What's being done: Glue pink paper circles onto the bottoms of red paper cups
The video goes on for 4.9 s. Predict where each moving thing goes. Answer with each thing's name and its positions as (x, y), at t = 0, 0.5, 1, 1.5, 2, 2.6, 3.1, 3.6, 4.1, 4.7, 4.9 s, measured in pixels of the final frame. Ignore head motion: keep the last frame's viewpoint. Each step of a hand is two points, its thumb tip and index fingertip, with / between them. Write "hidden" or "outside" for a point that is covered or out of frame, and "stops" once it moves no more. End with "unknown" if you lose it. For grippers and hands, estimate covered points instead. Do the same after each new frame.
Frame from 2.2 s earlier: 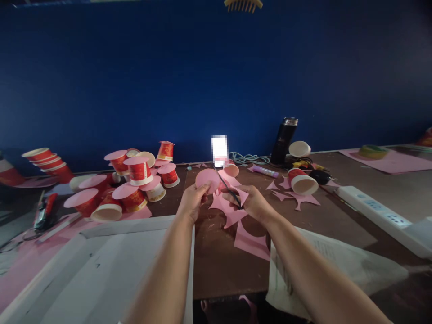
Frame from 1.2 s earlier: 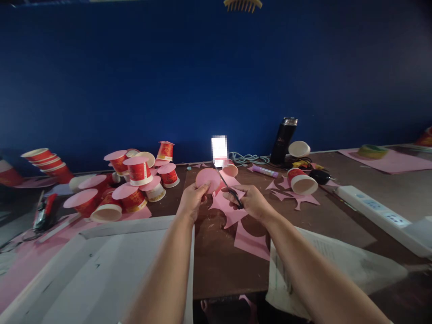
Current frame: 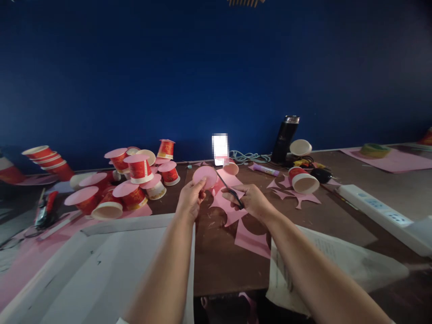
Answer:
black-handled scissors: (229, 190) (240, 185) (256, 174) (230, 186) stops
right hand: (223, 196)/(221, 193) (234, 180)/(237, 188) (249, 169)/(247, 174) (225, 191)/(220, 188) stops

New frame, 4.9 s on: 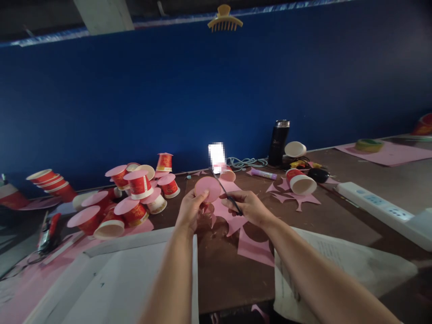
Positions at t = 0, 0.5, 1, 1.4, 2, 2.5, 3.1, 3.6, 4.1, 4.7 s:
black-handled scissors: (228, 196) (229, 198) (230, 198) (229, 198) (228, 198) (224, 202) stops
pink paper circle: (207, 189) (206, 189) (207, 189) (204, 187) (200, 184) (197, 182) (199, 181) (206, 182) stops
left hand: (211, 190)/(207, 194) (210, 189)/(206, 192) (209, 189)/(206, 193) (206, 188)/(203, 190) (202, 187)/(199, 192) (197, 186)/(194, 190) (200, 186)/(198, 191) (207, 188)/(204, 193) stops
right hand: (222, 201)/(219, 198) (221, 202)/(219, 200) (221, 202)/(220, 200) (221, 203)/(221, 201) (221, 201)/(220, 199) (217, 207)/(217, 206) (214, 216)/(212, 209) (216, 209)/(214, 206) (216, 209)/(214, 206) (214, 210)/(213, 210)

